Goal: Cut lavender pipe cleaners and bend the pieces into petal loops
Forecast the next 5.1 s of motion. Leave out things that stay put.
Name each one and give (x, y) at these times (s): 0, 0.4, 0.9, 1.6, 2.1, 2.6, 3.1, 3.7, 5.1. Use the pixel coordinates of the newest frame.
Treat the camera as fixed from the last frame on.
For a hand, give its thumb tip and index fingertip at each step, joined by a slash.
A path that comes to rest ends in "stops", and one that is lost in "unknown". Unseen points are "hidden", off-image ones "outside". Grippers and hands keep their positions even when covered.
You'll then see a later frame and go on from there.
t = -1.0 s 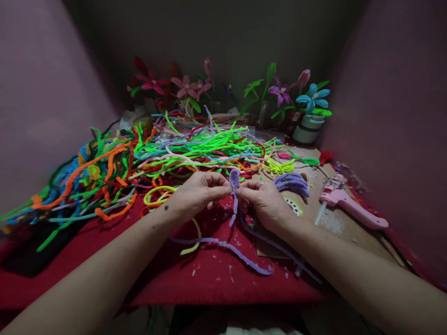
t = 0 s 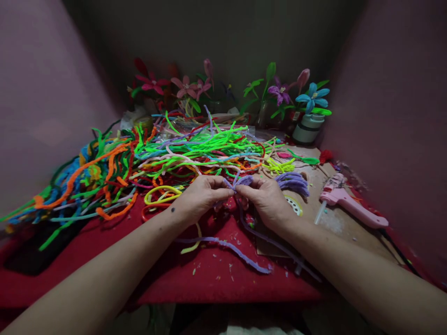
lavender pipe cleaner petal loop: (240, 183) (242, 185) (241, 183) (244, 184) (242, 182) (242, 179) (244, 178) (246, 179) (284, 171)
left hand: (236, 193)/(234, 197) (232, 194)/(231, 201) (234, 189)/(232, 197) (236, 198)/(233, 199) (233, 190)/(238, 207) (233, 193)/(233, 207) (237, 192)/(229, 207) (235, 197)/(226, 206) (284, 171)/(276, 176)
right hand: (237, 189)/(241, 197) (238, 191)/(240, 201) (236, 187)/(239, 195) (236, 189)/(243, 198) (236, 188)/(239, 197) (235, 185)/(241, 193) (239, 186)/(240, 189) (240, 185)/(240, 183) (229, 219)/(248, 228)

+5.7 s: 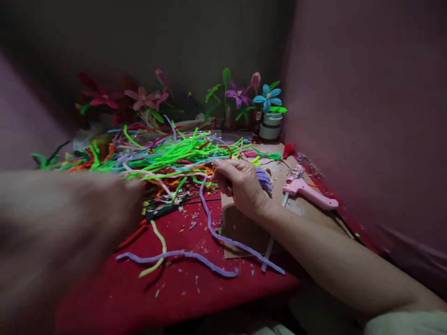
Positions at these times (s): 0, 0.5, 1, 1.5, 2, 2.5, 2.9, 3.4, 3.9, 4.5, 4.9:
long lavender pipe cleaner: (182, 253) (182, 253) (182, 253) (188, 179) (186, 194) (205, 195) (203, 187) (225, 171) (227, 158) (229, 172) (221, 167)
long lavender pipe cleaner: (225, 239) (231, 243) (229, 211) (215, 204) (182, 235) stops
right hand: (214, 160)/(215, 182) (204, 214)/(216, 215) (200, 180)/(213, 191) (216, 162)/(216, 165) (186, 185)/(187, 189) (202, 172)/(205, 179) (211, 164)/(215, 169) (183, 194)/(186, 199) (187, 192)/(189, 196) (187, 195)/(191, 197) (186, 198)/(190, 199)

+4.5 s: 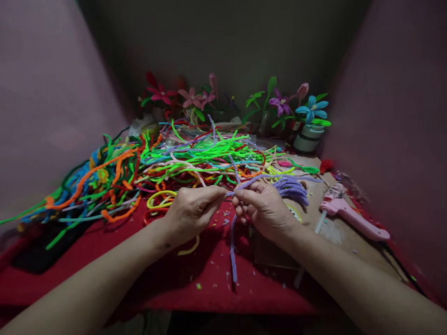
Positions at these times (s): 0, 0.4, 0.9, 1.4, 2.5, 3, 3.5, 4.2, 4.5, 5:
long lavender pipe cleaner: (271, 177) (264, 171) (266, 168) (268, 173) (291, 177) (291, 176) (293, 176) (293, 175) (298, 176) (299, 176)
scissors with red and yellow handles: (168, 202) (168, 202) (168, 202) hidden (212, 201) stops
left hand: (222, 200)/(229, 199) (224, 202)/(231, 200) (189, 188)/(190, 188) unknown
right hand: (235, 191)/(236, 194) (236, 193)/(236, 196) (238, 188)/(241, 189) (237, 188)/(238, 190) (249, 181)/(249, 183) (247, 184)/(249, 185) (246, 185)/(247, 184) (244, 186)/(246, 185) (245, 186)/(246, 186) (243, 189)/(243, 189)

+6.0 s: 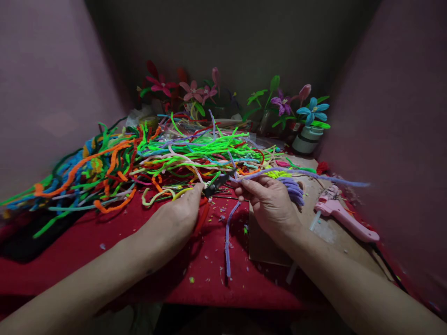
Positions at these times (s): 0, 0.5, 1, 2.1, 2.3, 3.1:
long lavender pipe cleaner: (297, 171) (275, 177) (266, 183) (243, 172) (244, 170) (257, 171)
scissors with red and yellow handles: (207, 191) (199, 165) (203, 174) (181, 159) (184, 163) (205, 184)
left hand: (192, 208)/(205, 187) (221, 184)/(216, 170) (226, 191)/(217, 170) (201, 172)/(192, 159) (192, 180)/(184, 157) (194, 190)/(205, 175)
right hand: (241, 182)/(242, 182) (233, 192)/(231, 191) (233, 184)/(233, 192) (254, 169)/(253, 170) (254, 168)/(254, 168) (253, 169)/(250, 179)

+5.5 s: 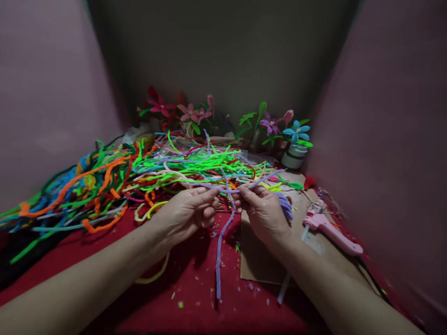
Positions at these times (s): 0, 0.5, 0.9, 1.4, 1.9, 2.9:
long lavender pipe cleaner: (234, 191) (227, 203) (225, 210) (222, 222) (219, 237) (228, 247)
left hand: (221, 194)/(225, 196) (222, 197)/(221, 201) (212, 188)/(210, 178) (195, 174)/(195, 178) (220, 203)/(223, 199) (182, 195)/(182, 197)
right hand: (240, 188)/(241, 191) (234, 196)/(233, 194) (227, 203)/(225, 202) (221, 214)/(219, 213) (218, 220)/(217, 223) (217, 229)/(216, 234)

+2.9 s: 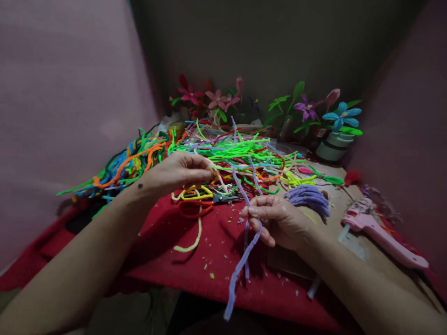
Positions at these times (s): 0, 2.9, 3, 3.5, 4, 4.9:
long lavender pipe cleaner: (259, 230) (262, 232) (262, 232) (262, 233) (262, 232) (255, 200)
scissors with red and yellow handles: (212, 197) hidden hidden (202, 186) (199, 188) (193, 192)
right hand: (248, 212)/(246, 216) (247, 212)/(243, 218) (247, 212)/(243, 218) (247, 214)/(244, 218) (249, 213)/(244, 218) (255, 195)/(252, 191)

